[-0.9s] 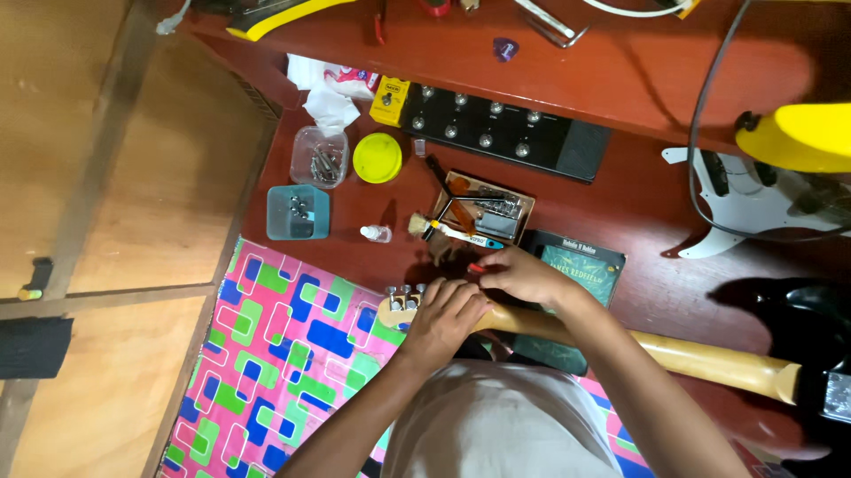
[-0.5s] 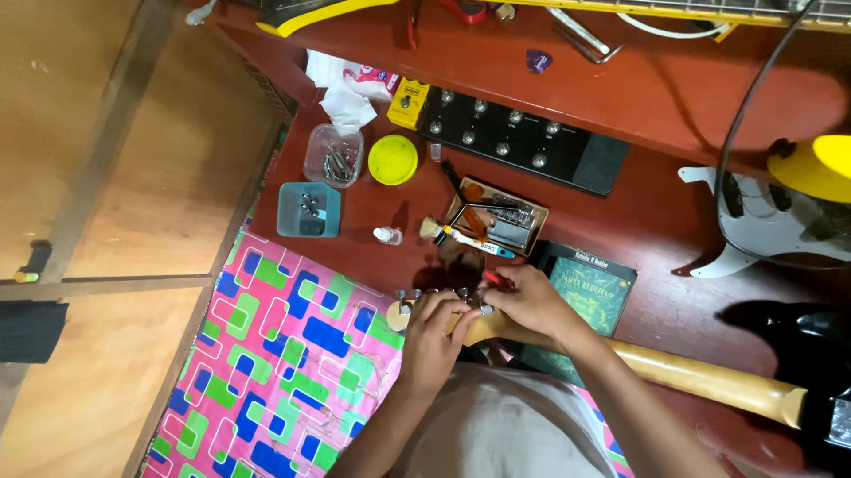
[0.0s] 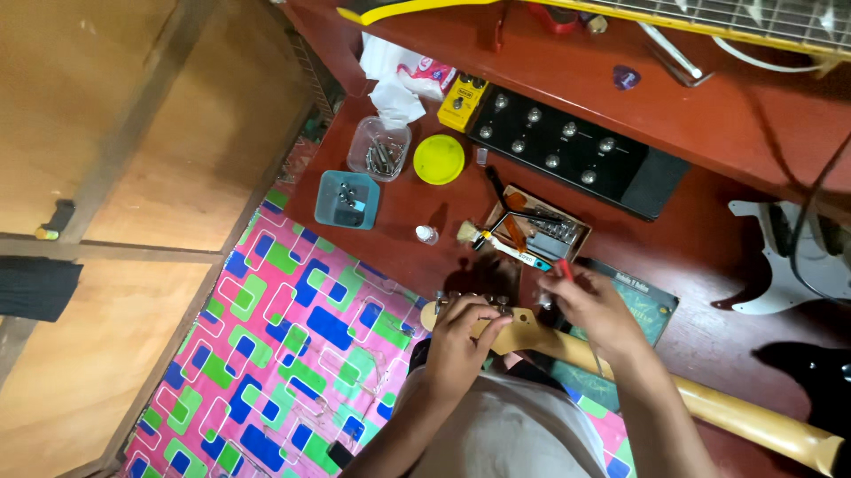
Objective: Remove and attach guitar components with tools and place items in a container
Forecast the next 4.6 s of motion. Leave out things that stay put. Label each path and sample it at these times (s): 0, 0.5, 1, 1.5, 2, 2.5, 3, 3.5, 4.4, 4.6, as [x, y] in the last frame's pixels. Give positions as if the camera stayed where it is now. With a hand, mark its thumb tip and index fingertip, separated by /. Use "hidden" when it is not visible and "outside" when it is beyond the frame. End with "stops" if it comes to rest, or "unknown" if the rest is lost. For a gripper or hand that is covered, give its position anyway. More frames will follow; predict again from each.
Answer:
red-handled screwdriver: [564, 271] [371, 246] [355, 198] [333, 180] [548, 384] [563, 357] [563, 352] [559, 360] stops
left hand: [507, 320]/[497, 317] [322, 207]/[314, 210] [330, 202]/[321, 204] [302, 186]/[309, 184] [451, 295]/[467, 270] [507, 290]/[501, 289] [487, 296]/[487, 292] [473, 289]/[473, 290] [449, 294]/[450, 290] [450, 297]/[449, 288]
right hand: [541, 279]/[554, 292] [343, 251]/[367, 255] [347, 202]/[362, 200] [316, 171]/[314, 196] [562, 373]/[536, 362] [571, 355]/[552, 356] [569, 349]/[554, 352] [562, 356]/[549, 361] [557, 358]/[547, 365] [555, 360]/[547, 366]

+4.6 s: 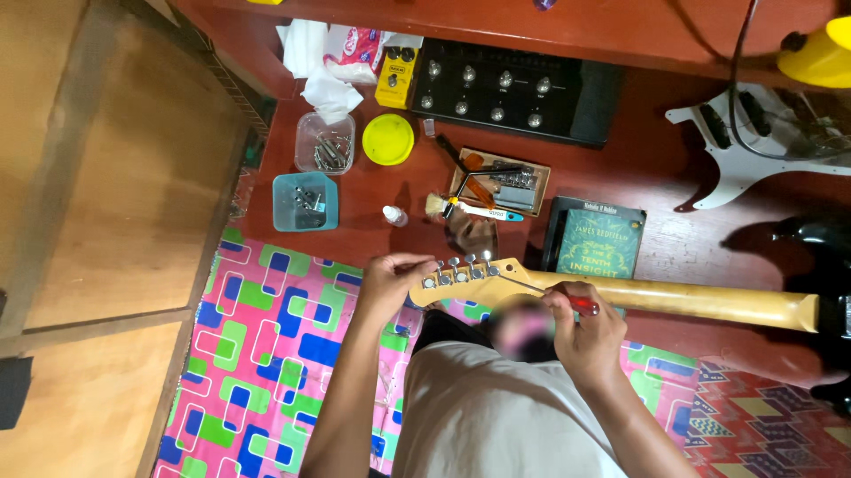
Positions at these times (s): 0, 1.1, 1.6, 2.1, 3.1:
red-handled screwdriver: [558, 297] [554, 285] [529, 261] [536, 258] [529, 262]
left hand: [438, 267]/[434, 261] [440, 263]/[435, 261] [528, 271]/[539, 251] [546, 263]/[558, 246] [564, 272]/[544, 246]
right hand: [557, 295]/[551, 305] [554, 282]/[548, 289] [526, 270]/[552, 248] [530, 271]/[533, 244] [533, 265]/[519, 254]

